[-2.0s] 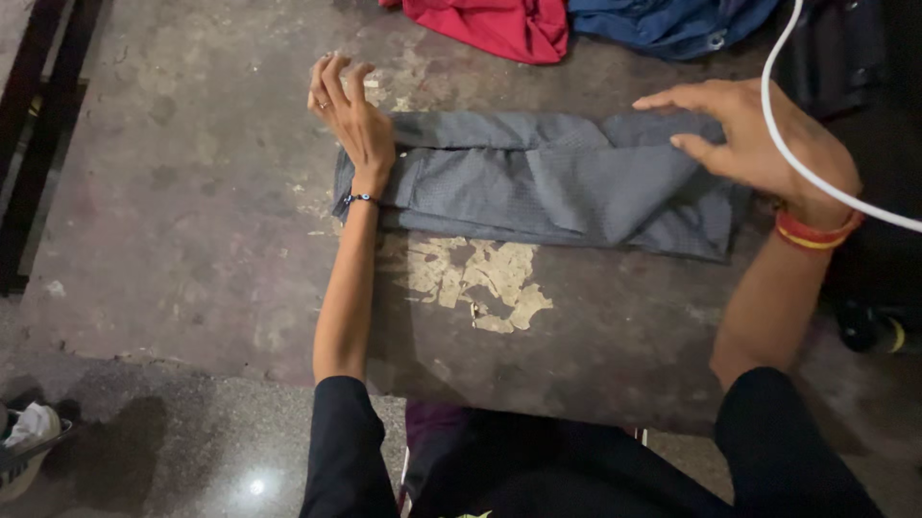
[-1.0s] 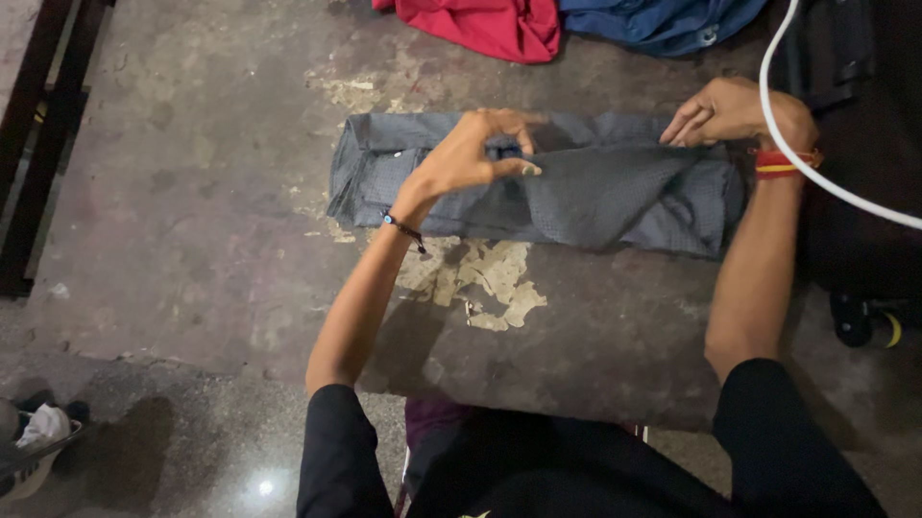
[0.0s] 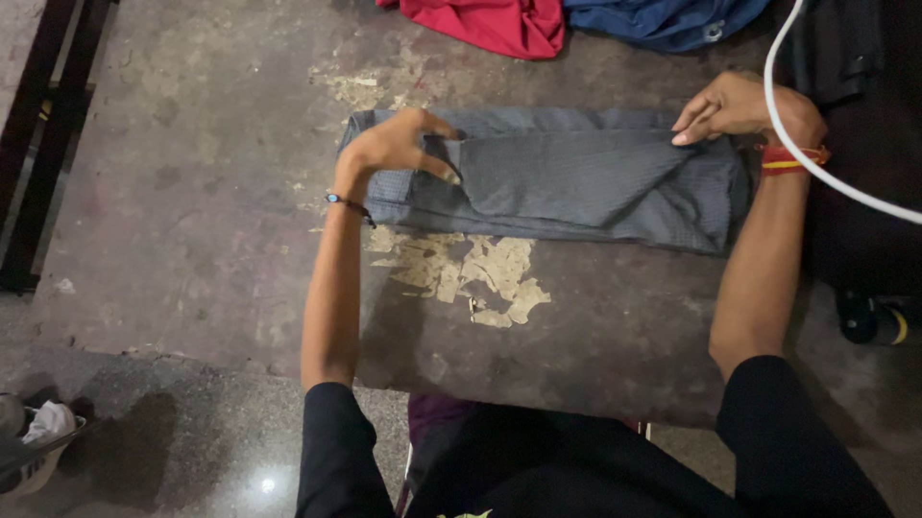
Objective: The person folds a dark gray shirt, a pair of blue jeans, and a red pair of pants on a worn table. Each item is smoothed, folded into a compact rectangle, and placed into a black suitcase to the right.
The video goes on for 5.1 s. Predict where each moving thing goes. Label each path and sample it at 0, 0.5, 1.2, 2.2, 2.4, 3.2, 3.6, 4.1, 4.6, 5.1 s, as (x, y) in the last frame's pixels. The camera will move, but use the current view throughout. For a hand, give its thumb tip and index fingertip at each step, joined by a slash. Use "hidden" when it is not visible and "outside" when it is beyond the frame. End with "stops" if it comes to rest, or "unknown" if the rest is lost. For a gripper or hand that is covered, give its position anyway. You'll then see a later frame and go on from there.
left hand: (454, 180)/(462, 138) (434, 112)/(422, 100) (508, 148)/(501, 118) (503, 157)/(489, 124) (501, 155)/(488, 124) (494, 157)/(486, 132) stops
right hand: (679, 145)/(678, 131) (673, 144)/(680, 125) (544, 152)/(538, 123) (521, 165)/(522, 128) (521, 164)/(522, 128) (522, 165)/(521, 130) (522, 164)/(521, 129) (522, 164)/(521, 130) (536, 164)/(562, 119) (616, 160)/(657, 117)

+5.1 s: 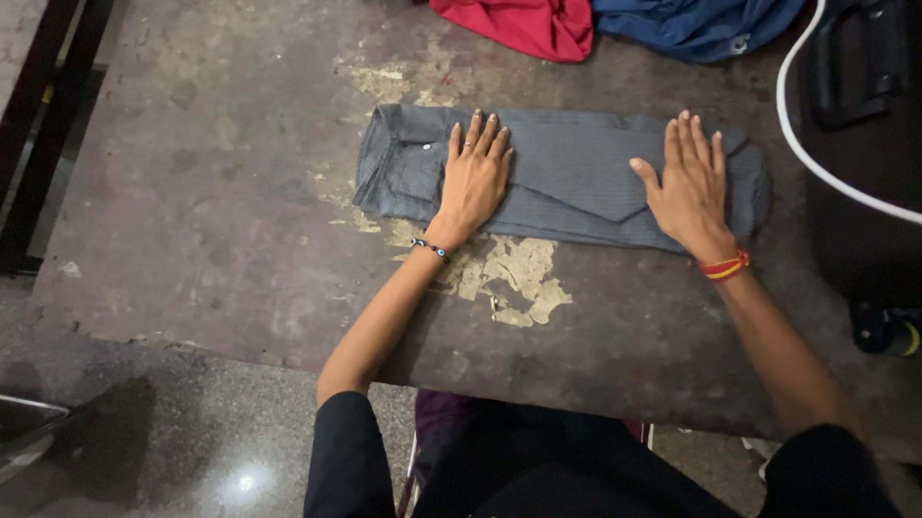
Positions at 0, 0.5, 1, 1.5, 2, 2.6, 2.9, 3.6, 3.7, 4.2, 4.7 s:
dark gray shirt: (562, 177) (563, 176) (561, 177) (562, 176) (560, 177) (562, 176) (561, 177) (574, 174) (580, 168) (641, 171) (662, 171)
left hand: (508, 154)/(502, 128) (509, 153)/(503, 128) (509, 153)/(502, 129) (509, 153)/(502, 128) (497, 136)/(482, 109) (385, 108)/(366, 128) (413, 112)/(381, 135) (440, 102)/(440, 103) (456, 95)/(461, 96) (624, 94)/(631, 87) (639, 128)/(651, 97)
right hand: (634, 162)/(677, 120) (639, 165)/(680, 125) (615, 158)/(654, 117) (548, 160)/(559, 122) (549, 160)/(559, 124) (551, 161)/(559, 125) (549, 162)/(558, 127) (549, 163)/(557, 128) (552, 163)/(558, 128) (577, 190)/(581, 165) (623, 208)/(628, 176)

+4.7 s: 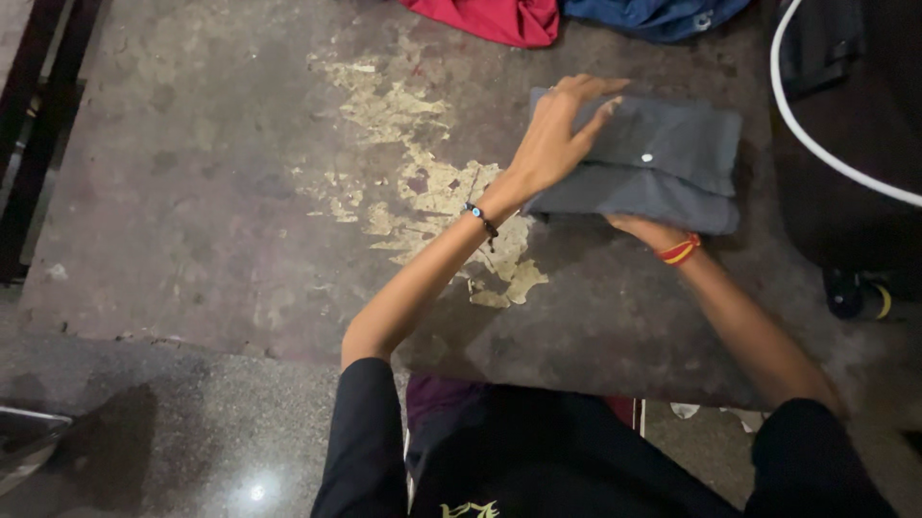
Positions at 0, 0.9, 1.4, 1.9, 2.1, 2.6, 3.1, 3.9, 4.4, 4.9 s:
left hand: (609, 115)/(620, 84) (589, 165)/(585, 121) (590, 173)/(585, 126) (592, 177)/(586, 128) (591, 176)/(585, 126) (589, 177)/(584, 128) (588, 178)/(583, 131) (553, 157)/(545, 124) (536, 153)/(519, 112) (544, 156)/(537, 134)
right hand: (603, 197)/(606, 165) (604, 205)/(609, 160) (679, 205)/(712, 137) (701, 142)/(720, 88) (623, 174)/(626, 129) (614, 178)/(621, 136) stops

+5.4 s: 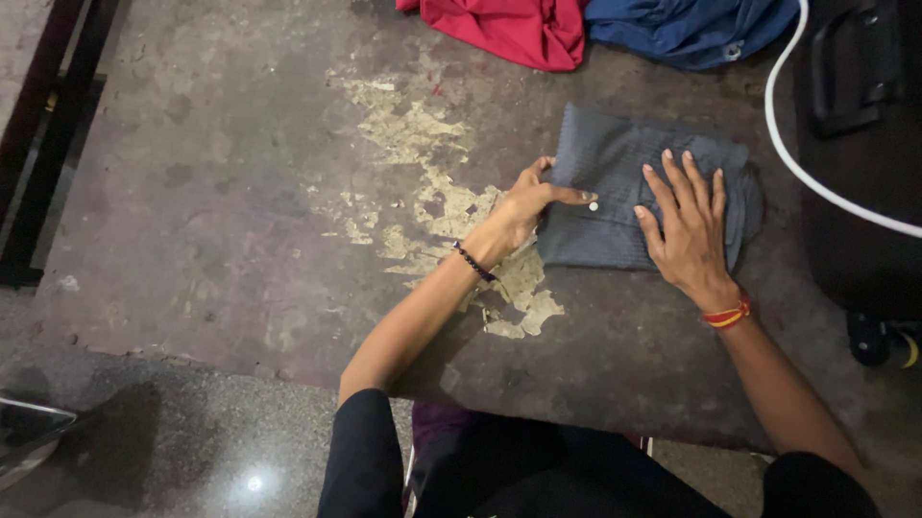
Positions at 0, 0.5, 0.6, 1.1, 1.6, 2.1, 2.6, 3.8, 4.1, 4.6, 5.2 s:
dark gray shirt: (648, 193) (650, 192) (647, 189) (605, 150) (658, 171) (638, 235) (624, 232) (876, 180) outside outside outside
left hand: (584, 200)/(573, 163) (587, 204)/(591, 171) (586, 200)/(590, 168) (562, 174)/(571, 131) (579, 238)/(649, 206) (570, 287)/(643, 286) (570, 310)/(584, 300) (726, 273)/(764, 255) (854, 200)/(903, 184) outside (889, 131)/outside
right hand: (637, 209)/(648, 168) (652, 208)/(650, 192) (662, 210)/(658, 201) (663, 222)/(654, 193) (709, 213)/(650, 184) (743, 202)/(672, 183) (682, 207)/(658, 196) outside outside (915, 245)/outside (894, 217)/outside

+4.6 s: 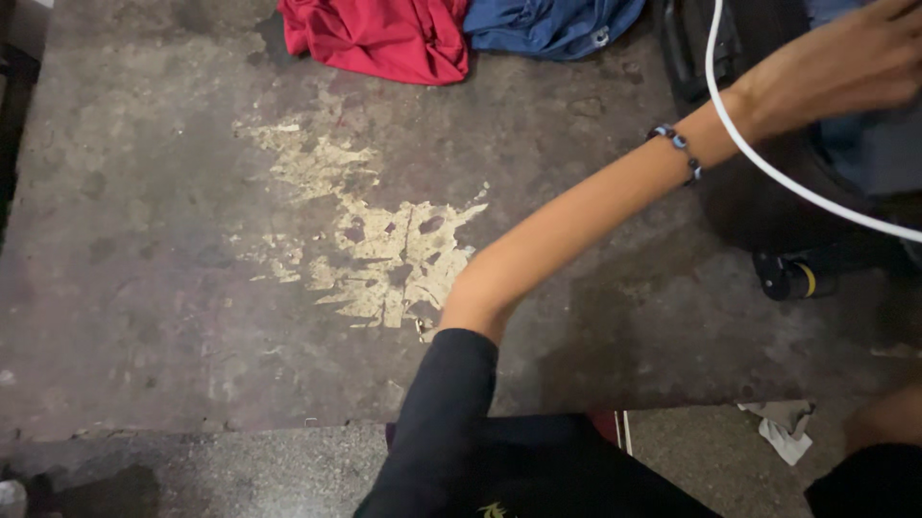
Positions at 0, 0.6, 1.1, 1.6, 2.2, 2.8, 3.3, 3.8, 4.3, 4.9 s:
blue jeans: (552, 24) (552, 24) (552, 24) (552, 24) (545, 22) (547, 60) (531, 115) (506, 174) (506, 178) (548, 150)
left hand: (904, 60)/(897, 43) (763, 100)/(848, 74) (583, 92)/(605, 51) (474, 103)/(461, 74) (470, 86)/(445, 58) (432, 71)/(429, 42) (441, 113)/(439, 111) (460, 169)/(440, 181) (490, 192)/(481, 182) (428, 142)/(414, 110)
right hand: (782, 205)/(799, 174) (756, 182)/(786, 149) (712, 144)/(744, 106) (558, 77)/(566, 46) (561, 36)/(553, 22) (572, 122)/(556, 102) (561, 186)/(551, 174) (547, 255)/(537, 244) (508, 190)/(514, 146) (676, 105)/(677, 107)

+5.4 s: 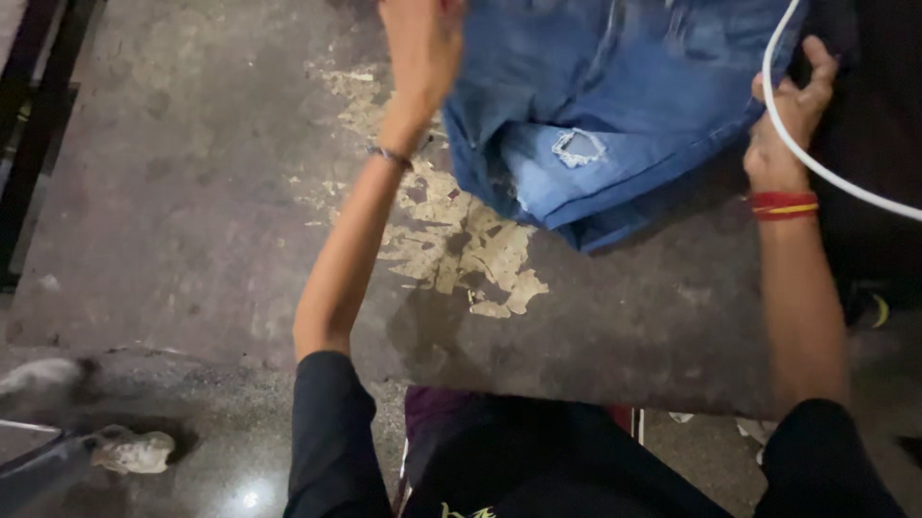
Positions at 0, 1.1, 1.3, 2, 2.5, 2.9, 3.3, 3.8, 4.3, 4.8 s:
blue jeans: (612, 108) (603, 116) (603, 119) (516, 150) (483, 163) (477, 163) (477, 167) (513, 173) (519, 187) (492, 182)
left hand: (473, 16)/outside (525, 187)/(484, 142) (517, 192)/(500, 154) (351, 129)/(361, 96) (292, 156)/(263, 93) (304, 192)/(266, 136) (307, 185)/(286, 140) (264, 119)/(277, 71) (253, 159)/(236, 136) (125, 127)/(132, 111)
right hand: (769, 77)/(803, 40) (706, 149)/(707, 115) (704, 154)/(706, 120) (659, 228)/(646, 215) (642, 204)/(644, 191) (615, 166)/(625, 106) (600, 172)/(601, 112) (685, 195)/(714, 137) (693, 198)/(725, 151) (616, 192)/(627, 149)

